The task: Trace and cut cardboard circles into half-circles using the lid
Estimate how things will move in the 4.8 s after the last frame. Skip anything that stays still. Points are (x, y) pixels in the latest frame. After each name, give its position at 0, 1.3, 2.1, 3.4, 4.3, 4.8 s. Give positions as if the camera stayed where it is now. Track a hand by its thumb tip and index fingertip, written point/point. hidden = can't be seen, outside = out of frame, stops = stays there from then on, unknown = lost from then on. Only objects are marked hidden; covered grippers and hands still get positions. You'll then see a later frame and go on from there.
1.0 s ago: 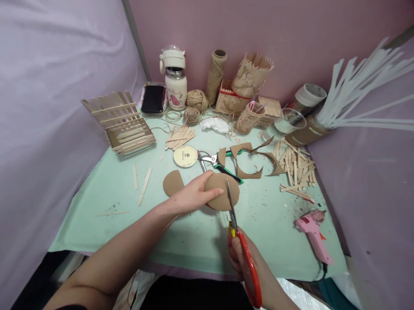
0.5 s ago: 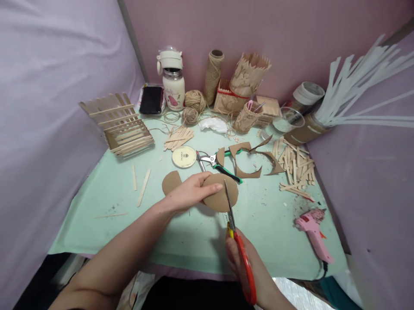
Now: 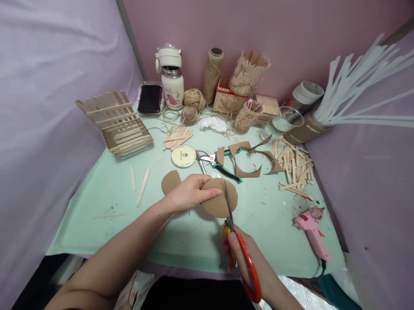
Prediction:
red and yellow scissors: (232, 227) (234, 230) (238, 233) (262, 207) stops
large rounded cardboard piece: (219, 197) (221, 207) (224, 213) (173, 187) (200, 189) (197, 195)
cardboard half-circle: (171, 183) (171, 183) (171, 183) (171, 184) (203, 188) (199, 194)
small cardboard segment: hidden (236, 205) (240, 211) stops
left hand: (223, 191)/(221, 192) (227, 194)/(221, 201) (231, 197)/(225, 205) (171, 177)/(172, 167) (204, 200)/(188, 169) (196, 197)/(198, 191)
right hand: (227, 229)/(226, 246) (225, 230)/(227, 249) (227, 229)/(232, 250) (258, 224)/(265, 217) (202, 192)/(200, 187) (205, 203)/(206, 179)

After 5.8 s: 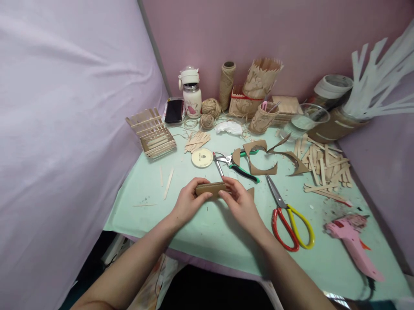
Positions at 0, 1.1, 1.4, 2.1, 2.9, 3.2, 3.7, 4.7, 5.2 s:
large rounded cardboard piece: (213, 190) (226, 178) (232, 173) (231, 179) (241, 178) (239, 178) (241, 182) (243, 186) (232, 182)
cardboard half-circle: (212, 186) (222, 178) hidden hidden (238, 176) (237, 176) (241, 180) (244, 184) hidden
left hand: (211, 193)/(209, 184) (231, 192)/(228, 167) (229, 182)/(224, 160) (224, 174)/(225, 168) (244, 192)/(236, 170) (244, 188)/(243, 179) (236, 187)/(241, 180) (235, 191)/(236, 179) (229, 184)/(229, 177)
right hand: (220, 192)/(221, 178) (233, 177)/(229, 177) (242, 174)/(240, 174) (240, 182)/(240, 179) (245, 184)/(242, 182) (244, 185)/(241, 182) (243, 184)/(240, 173) (240, 192)/(240, 178) (234, 192)/(237, 177)

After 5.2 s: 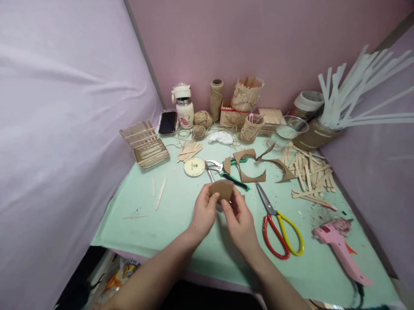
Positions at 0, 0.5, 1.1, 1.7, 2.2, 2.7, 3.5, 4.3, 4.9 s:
red and yellow scissors: (272, 213) (272, 213) (273, 213) (275, 230) (241, 224) (240, 224) (242, 234) (240, 232) (242, 235)
large rounded cardboard piece: (222, 190) (223, 188) (215, 185) (215, 187) (211, 192) (212, 192) (214, 197) (218, 202) (220, 207)
left hand: (220, 193)/(219, 185) (223, 191)/(223, 180) (217, 182)/(216, 180) (217, 185)/(216, 182) (213, 191)/(212, 184) (214, 192)/(213, 186) (216, 196)/(217, 191) (221, 201)/(221, 195) (221, 205)/(223, 199)
right hand: (224, 201)/(227, 185) (227, 199)/(230, 205) (267, 225)/(276, 227) (270, 248)/(275, 242) (237, 255)/(239, 226) (236, 252)/(236, 225) (237, 245)/(242, 250) (233, 242)/(243, 250) (230, 246)/(244, 251)

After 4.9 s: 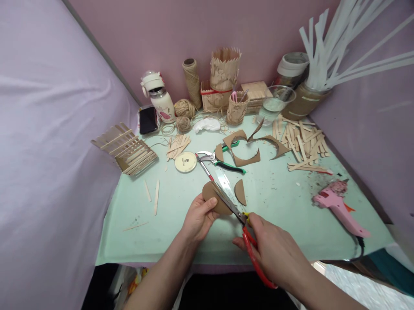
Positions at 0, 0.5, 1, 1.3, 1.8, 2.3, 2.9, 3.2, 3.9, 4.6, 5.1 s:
red and yellow scissors: (244, 221) (246, 224) (247, 224) (248, 226) (247, 227) (244, 228) (257, 215) (246, 223) (252, 227) (274, 196) (278, 208)
large rounded cardboard piece: (217, 199) (217, 200) (221, 204) (221, 203) (224, 211) (222, 211) (225, 210) (226, 213) (227, 214) (205, 189) (201, 181)
left hand: (218, 197)/(219, 190) (218, 197)/(219, 192) (224, 202)/(224, 196) (222, 202)/(224, 197) (227, 210)/(229, 202) (225, 209)/(227, 202) (226, 209)/(229, 202) (228, 213)/(230, 204) (229, 213)/(231, 205) (204, 188)/(205, 182) (203, 180)/(204, 175)
right hand: (235, 234)/(249, 235) (236, 231)/(250, 238) (236, 231)/(248, 238) (237, 233)/(248, 242) (239, 237)/(245, 240) (236, 235)/(244, 240) (247, 225)/(259, 227) (241, 240)/(251, 235) (241, 227)/(252, 236) (267, 204)/(272, 199) (241, 189)/(241, 184)

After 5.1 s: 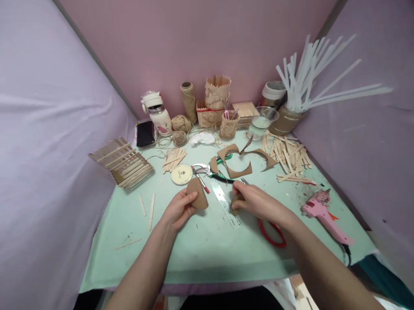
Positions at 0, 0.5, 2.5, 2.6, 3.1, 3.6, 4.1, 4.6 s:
large rounded cardboard piece: (197, 194) (191, 192) (329, 305) (317, 301) (214, 225) (204, 199) (223, 229) (224, 222)
cardboard half-circle: hidden hidden hidden hidden (218, 225) (206, 198) (226, 228) (225, 221)
small cardboard segment: (235, 205) (211, 169) hidden hidden hidden hidden hidden hidden
left hand: (199, 193)/(201, 188) (193, 190)/(194, 186) outside/(325, 300) outside/(316, 289) (213, 226)/(226, 220) (202, 196)/(206, 190) (220, 227)/(228, 224) (231, 224)/(229, 213)
right hand: (235, 201)/(235, 196) (209, 164)/(213, 161) (315, 246)/(310, 244) (315, 246)/(310, 244) (227, 169)/(228, 178) (286, 244)/(274, 228) (220, 262)/(216, 194) (219, 243)/(217, 193)

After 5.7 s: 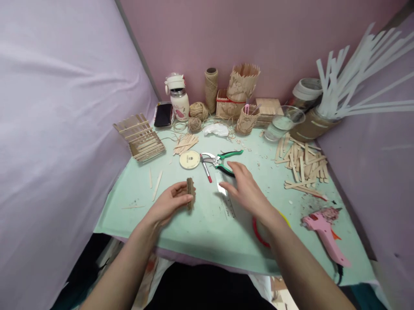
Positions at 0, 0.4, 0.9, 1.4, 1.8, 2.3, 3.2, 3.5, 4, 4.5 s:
large rounded cardboard piece: (190, 195) (190, 192) (188, 188) (210, 183) (220, 184) (222, 190) (217, 185) (218, 184) stops
cardboard half-circle: (191, 195) (191, 192) (189, 187) (212, 183) (219, 183) (218, 185) (217, 187) (217, 186) stops
green-handled pruning shears: (220, 160) (224, 157) (227, 149) stops
pen with red cap: (207, 170) (207, 159) stops
clear plastic ruler: (227, 198) (227, 198) (226, 198) (228, 181) (230, 164) stops
left hand: (195, 196)/(194, 185) (191, 191)/(193, 185) (188, 185)/(192, 181) (214, 183)/(214, 176) (214, 178)/(217, 169) (216, 189)/(219, 185) (215, 193)/(219, 176) (215, 191)/(218, 174) (214, 194)/(218, 171) (203, 166)/(203, 169)
right hand: (220, 181)/(224, 160) (210, 166)/(209, 153) (223, 218)/(219, 182) (217, 196)/(219, 160) (215, 190)/(223, 160) (215, 189)/(223, 172) (226, 191)/(220, 168) (226, 190)/(221, 167) (227, 190)/(224, 167) (248, 176)/(249, 177)

